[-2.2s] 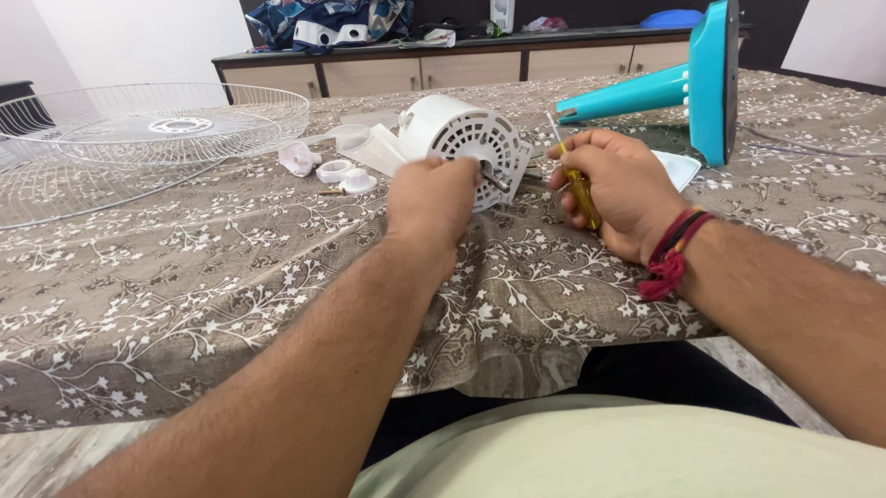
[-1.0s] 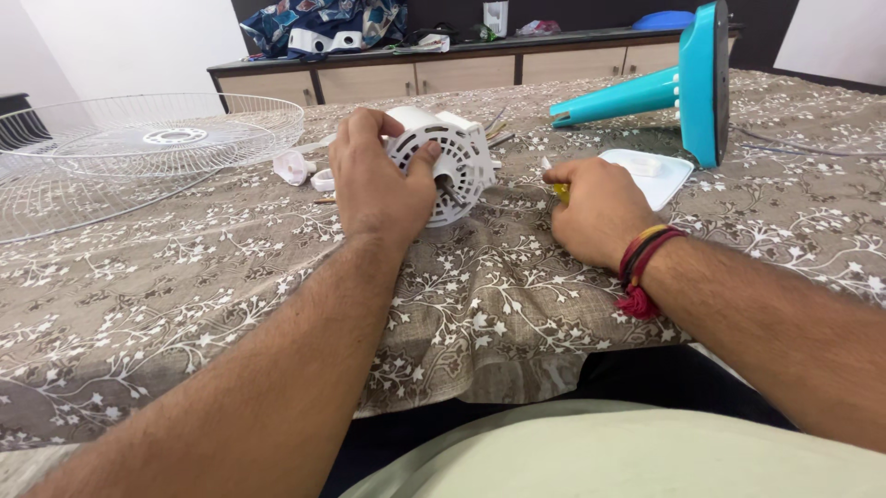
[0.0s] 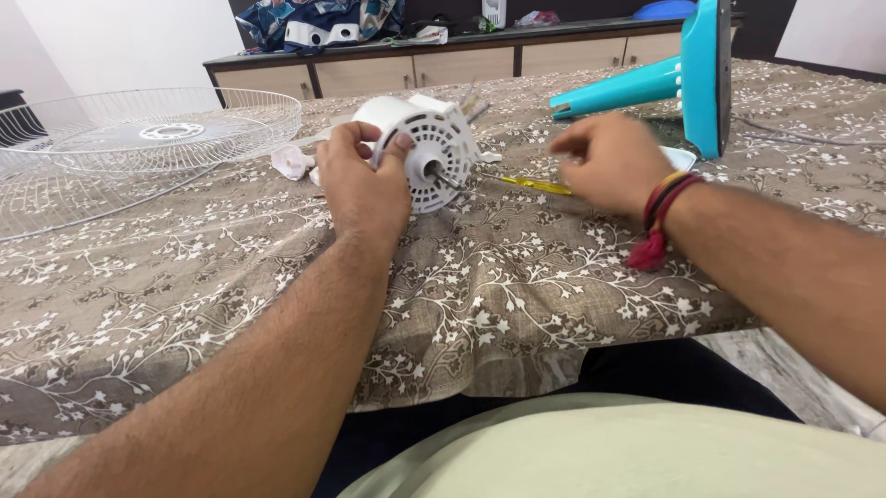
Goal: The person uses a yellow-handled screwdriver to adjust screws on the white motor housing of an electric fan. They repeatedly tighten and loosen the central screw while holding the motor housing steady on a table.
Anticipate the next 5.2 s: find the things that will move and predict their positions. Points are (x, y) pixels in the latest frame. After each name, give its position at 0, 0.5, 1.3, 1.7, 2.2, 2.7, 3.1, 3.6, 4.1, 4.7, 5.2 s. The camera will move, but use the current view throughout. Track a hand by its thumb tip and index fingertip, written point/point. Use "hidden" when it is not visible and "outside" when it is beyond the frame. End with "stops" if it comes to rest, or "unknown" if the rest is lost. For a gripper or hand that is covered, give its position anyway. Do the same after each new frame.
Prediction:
white fan motor housing: (418, 149) (428, 148) (424, 149) (428, 148) (427, 145) (429, 145) (434, 148) (443, 151) stops
left hand: (403, 140)/(381, 142) (416, 154)/(396, 144) (427, 155)/(403, 156) (432, 148)/(409, 158) (428, 160)/(414, 150) (445, 174)/(428, 162) (450, 184)/(429, 149) (435, 171)/(452, 111) (413, 161)/(406, 144) (428, 166)/(414, 157) (431, 164)/(420, 157)
right hand: (575, 168)/(559, 153) (630, 174)/(639, 154) (587, 176)/(593, 173) (523, 173)/(519, 168) (519, 168)/(507, 172) (519, 158)/(506, 168) (514, 168)/(507, 181) (497, 190)/(511, 188) (501, 191)/(496, 185) (517, 162)/(513, 161) (494, 142)/(497, 132)

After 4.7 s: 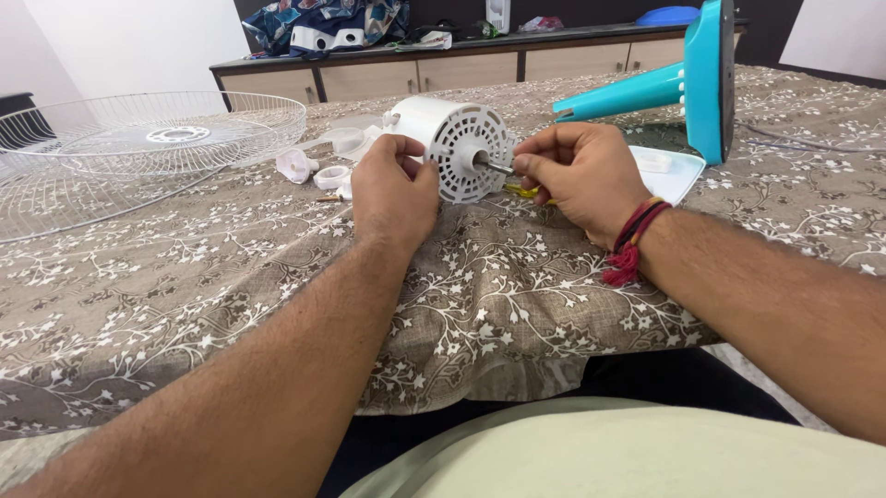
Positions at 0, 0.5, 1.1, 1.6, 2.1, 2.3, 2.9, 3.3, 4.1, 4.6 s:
right hand: (521, 161)/(517, 159) (498, 140)/(500, 131) (471, 157)/(466, 148) (471, 154)/(470, 103) (473, 156)/(470, 106) (475, 154)/(471, 104) (469, 154)/(464, 102) (465, 154)/(458, 138) (468, 157)/(477, 156) (462, 157)/(471, 151)

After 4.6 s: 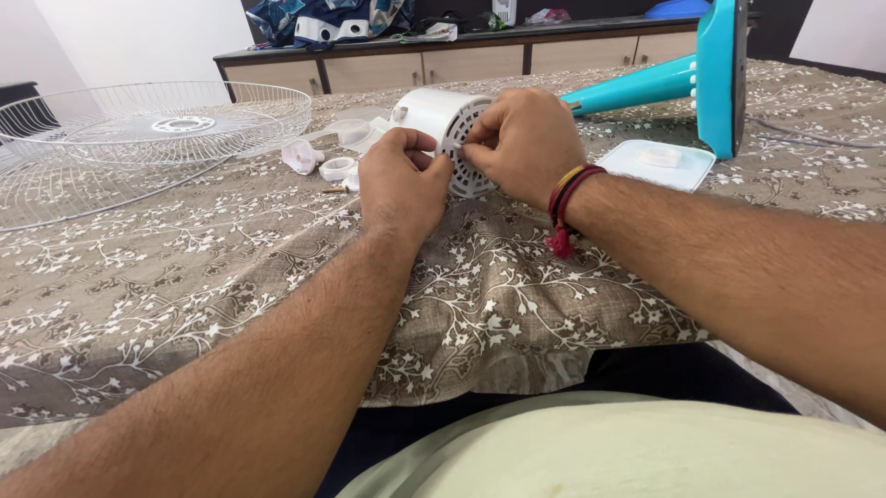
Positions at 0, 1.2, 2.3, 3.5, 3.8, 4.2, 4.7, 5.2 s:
white fan motor housing: (448, 138) (449, 140) (449, 140) (448, 141) (452, 139) (459, 138) (467, 140) (471, 143)
left hand: (445, 162)/(431, 153) (446, 163)/(431, 152) (445, 162)/(432, 153) (446, 161)/(431, 154) (460, 167)/(430, 125) (460, 169)/(433, 123) (454, 164)/(451, 101) (463, 160)/(444, 119)
right hand: (466, 151)/(476, 146) (472, 150)/(477, 146) (467, 153)/(478, 152) (470, 153)/(471, 144) (473, 155)/(477, 144) (490, 156)/(503, 150) (503, 148)/(514, 150) (490, 158)/(497, 161)

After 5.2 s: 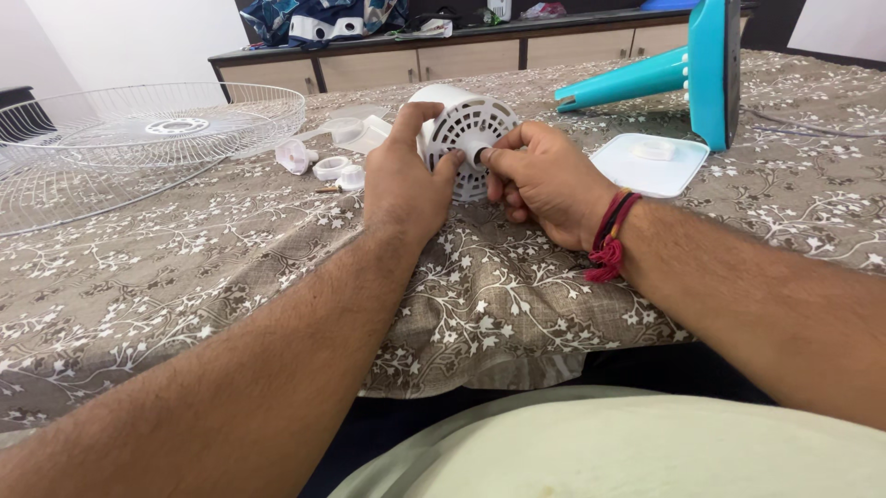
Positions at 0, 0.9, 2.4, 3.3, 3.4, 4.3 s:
right hand: (484, 154)/(491, 158) (468, 147)/(459, 138) (467, 151)/(464, 145) (465, 146)/(473, 110) (469, 147)/(467, 131) (474, 153)/(481, 151)

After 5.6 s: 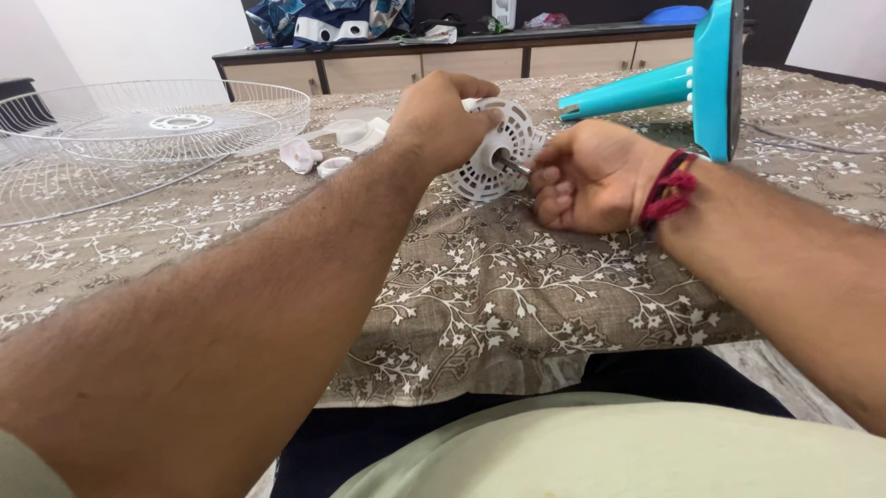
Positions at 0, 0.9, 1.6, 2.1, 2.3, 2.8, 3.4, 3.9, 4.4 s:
left hand: (498, 117)/(495, 95) (484, 184)/(435, 151) (461, 92)/(452, 113) (416, 96)/(431, 110) (409, 123)/(422, 137) (437, 99)/(436, 142) (480, 125)/(437, 165) (480, 121)/(432, 167) (461, 161)/(458, 146)
right hand: (540, 156)/(546, 162) (516, 162)/(520, 186) (515, 153)/(506, 190) (513, 161)/(517, 126) (508, 134)/(503, 101) (518, 147)/(515, 114) (512, 144)/(512, 110) (511, 142)/(509, 111) (514, 151)/(513, 125)

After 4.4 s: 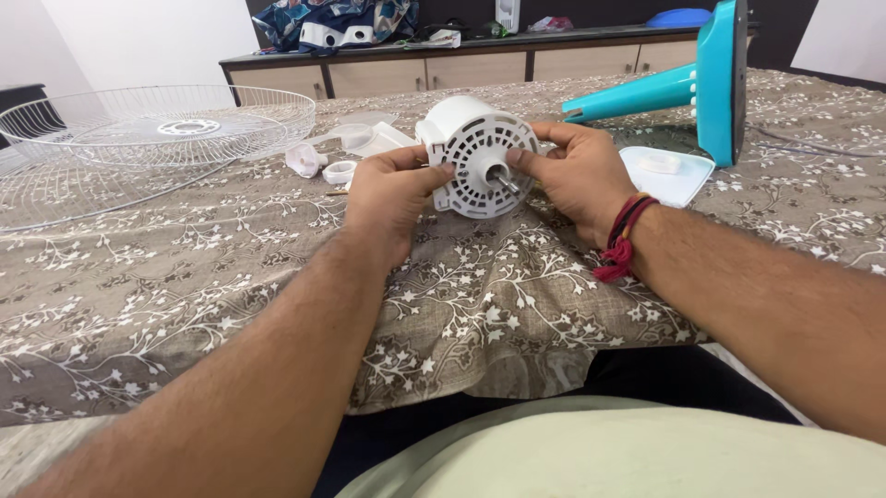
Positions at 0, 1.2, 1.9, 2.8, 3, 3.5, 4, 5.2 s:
white fan motor housing: (478, 156) (480, 154) (478, 154) (489, 154) (493, 147) (497, 159) (519, 146) (530, 156)
left hand: (455, 166)/(452, 151) (431, 209)/(437, 160) (443, 212)/(443, 168) (434, 141)/(444, 135) (445, 110)/(457, 108) (472, 98)/(479, 92) (508, 158)/(512, 105) (519, 159)/(484, 96)
right hand: (508, 155)/(507, 129) (513, 177)/(514, 131) (512, 175)/(515, 132) (525, 123)/(550, 176) (539, 111)/(547, 160) (527, 128)/(533, 84) (529, 124)/(543, 118) (537, 127)/(541, 124)

